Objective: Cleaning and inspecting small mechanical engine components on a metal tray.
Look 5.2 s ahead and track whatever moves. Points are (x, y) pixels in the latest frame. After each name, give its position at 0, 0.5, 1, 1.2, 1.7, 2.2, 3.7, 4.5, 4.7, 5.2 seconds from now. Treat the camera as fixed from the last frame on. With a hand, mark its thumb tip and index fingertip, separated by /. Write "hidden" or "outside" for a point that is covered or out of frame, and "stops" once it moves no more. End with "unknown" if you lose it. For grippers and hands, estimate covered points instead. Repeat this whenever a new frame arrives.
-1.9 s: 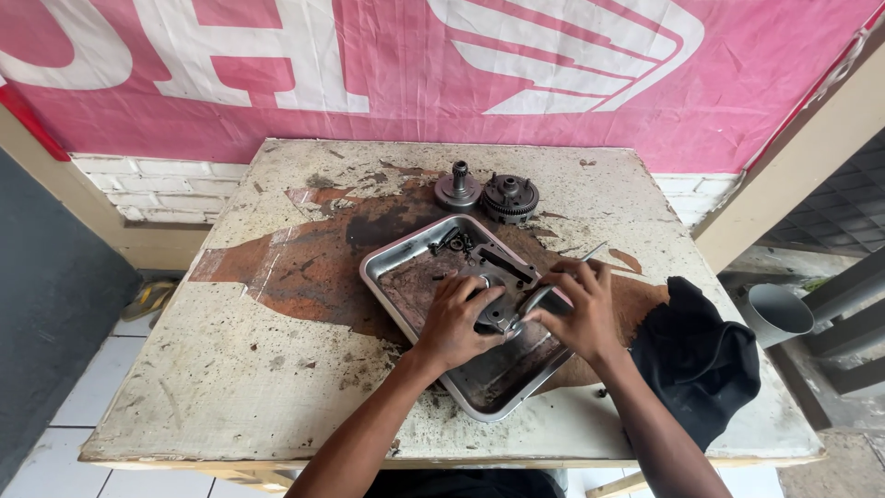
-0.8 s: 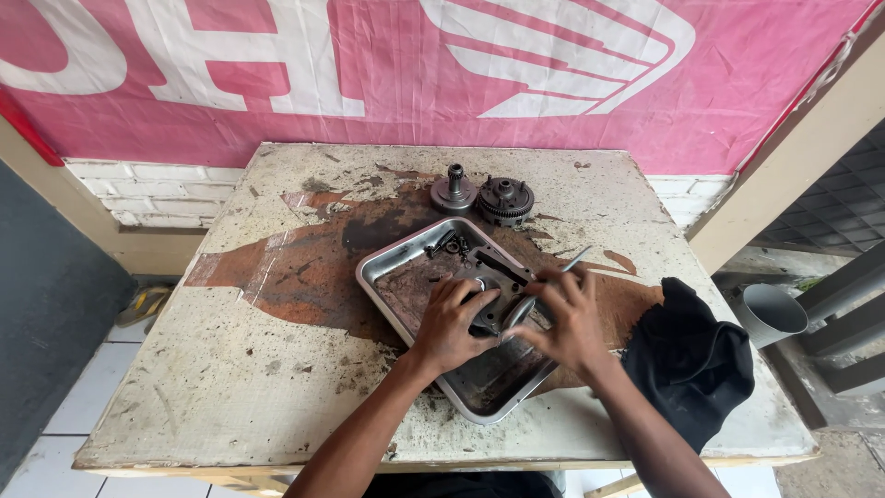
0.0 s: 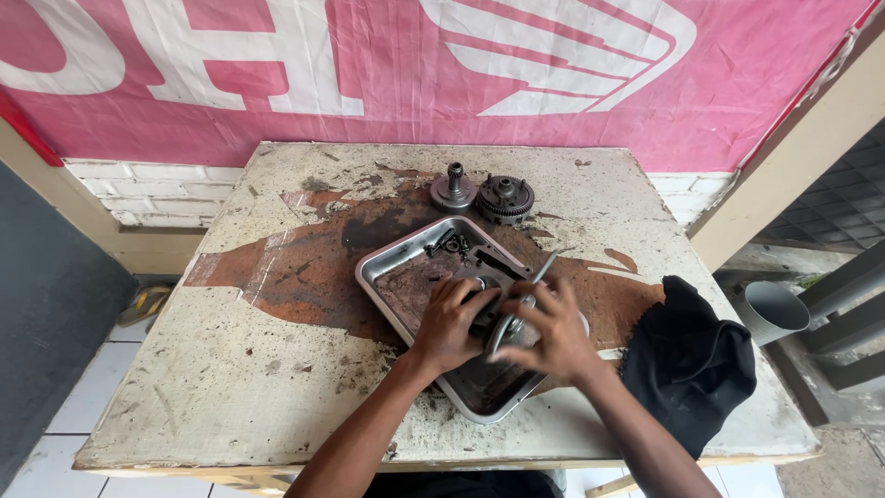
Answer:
bent metal rod tool: (520, 299) (521, 300) (523, 300) (538, 286) (537, 287) (541, 283) (545, 281) (583, 267) (587, 268) (548, 284)
right hand: (485, 356)/(501, 312) (487, 357)/(500, 311) (495, 355)/(504, 311) (501, 339)/(515, 298) (503, 341)/(514, 298) (507, 338)/(520, 297) (506, 329)/(528, 287) (545, 298)/(570, 268) (544, 298)/(569, 265) (515, 336)/(532, 291)

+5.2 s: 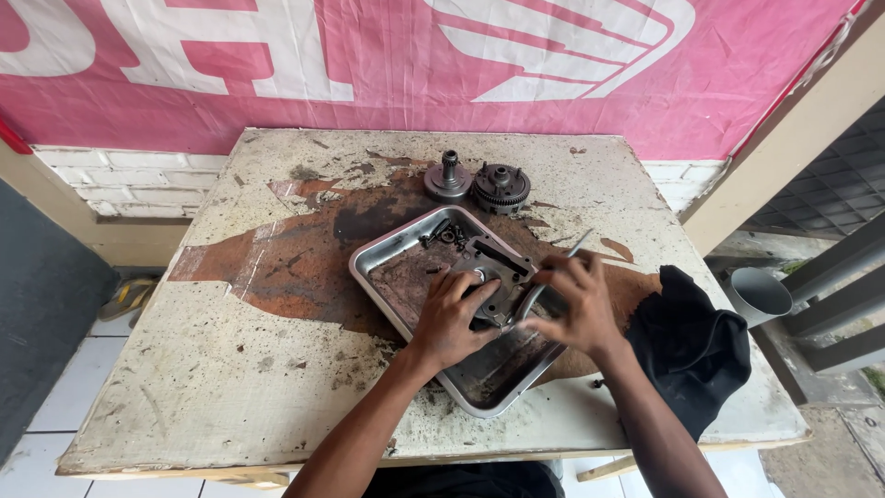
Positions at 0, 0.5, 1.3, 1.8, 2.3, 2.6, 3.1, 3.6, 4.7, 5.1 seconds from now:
bent metal rod tool: (548, 277) (532, 291) (556, 271) (542, 285) (560, 268) (537, 277) (533, 281) (528, 295) (537, 288) (544, 287)
right hand: (515, 329)/(531, 284) (508, 354)/(520, 295) (518, 333)/(540, 280) (512, 348)/(525, 292) (524, 320)/(541, 270) (505, 337)/(518, 282) (506, 325)/(515, 279) (494, 354)/(506, 305) (503, 325)/(517, 297) (500, 328)/(523, 300)

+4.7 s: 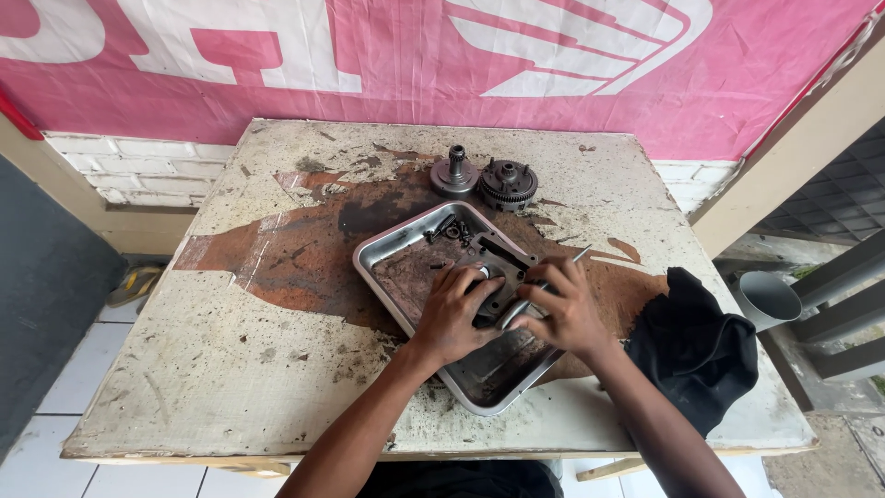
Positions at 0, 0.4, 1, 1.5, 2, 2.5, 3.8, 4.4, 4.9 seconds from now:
bent metal rod tool: (541, 288) (548, 287) (581, 267) (581, 267) (580, 267) (579, 267) (557, 283) (568, 272) (573, 270)
right hand: (505, 324)/(520, 296) (502, 327)/(526, 299) (525, 292)/(552, 275) (525, 295)/(549, 275) (529, 296)/(551, 277) (534, 298)/(554, 277) (522, 300)/(534, 284) (530, 294)/(541, 277) (534, 292)/(548, 275)

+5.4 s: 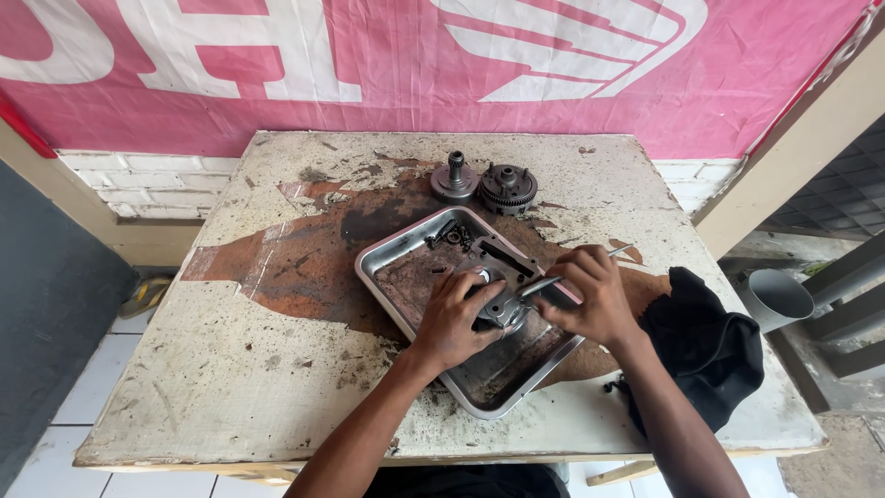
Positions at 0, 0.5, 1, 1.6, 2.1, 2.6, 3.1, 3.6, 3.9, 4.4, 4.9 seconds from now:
bent metal rod tool: (571, 271) (568, 274) (568, 275) (568, 276) (559, 285) (560, 285) (560, 285) (554, 292) (559, 279) stops
right hand: (532, 301)/(546, 280) (530, 308)/(543, 285) (529, 304)/(542, 281) (527, 311)/(540, 285) (520, 323)/(533, 294) (523, 320)/(534, 294) (521, 324)/(532, 295) (515, 331)/(526, 302) (522, 316)/(536, 288) stops

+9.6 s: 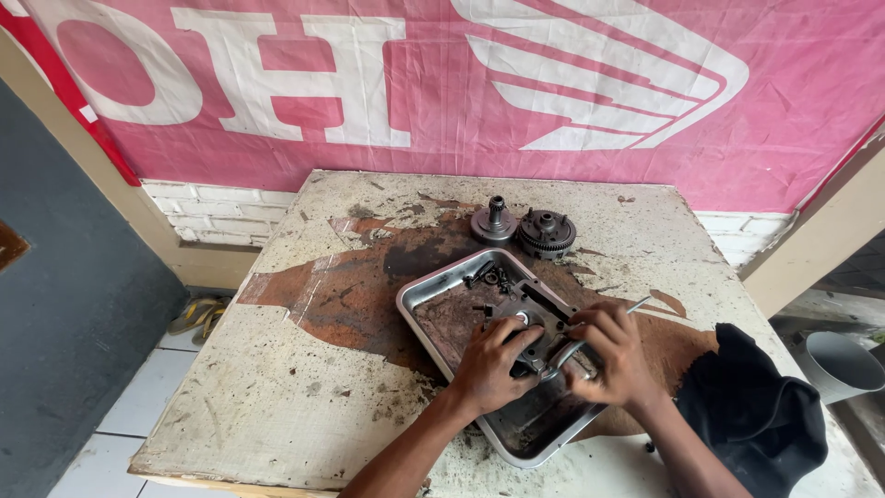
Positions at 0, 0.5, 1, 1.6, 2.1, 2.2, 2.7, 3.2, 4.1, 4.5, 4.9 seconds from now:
bent metal rod tool: (595, 332) (598, 334) (594, 329) (580, 340) (584, 337) (604, 311) (611, 308) (599, 303) (592, 323) (580, 341) (578, 340)
left hand: (547, 377)/(540, 329) (550, 375)/(542, 328) (551, 376)/(541, 326) (538, 371)/(545, 327) (538, 371)/(545, 329) stops
right hand: (562, 373)/(565, 343) (563, 372)/(569, 339) (560, 373)/(565, 339) (540, 375)/(557, 349) (544, 369)/(560, 344) (559, 348)/(575, 327) (573, 314)/(584, 323) (566, 300)/(578, 321) (567, 317)/(578, 327) (563, 313)/(575, 343) (558, 317)/(573, 346)

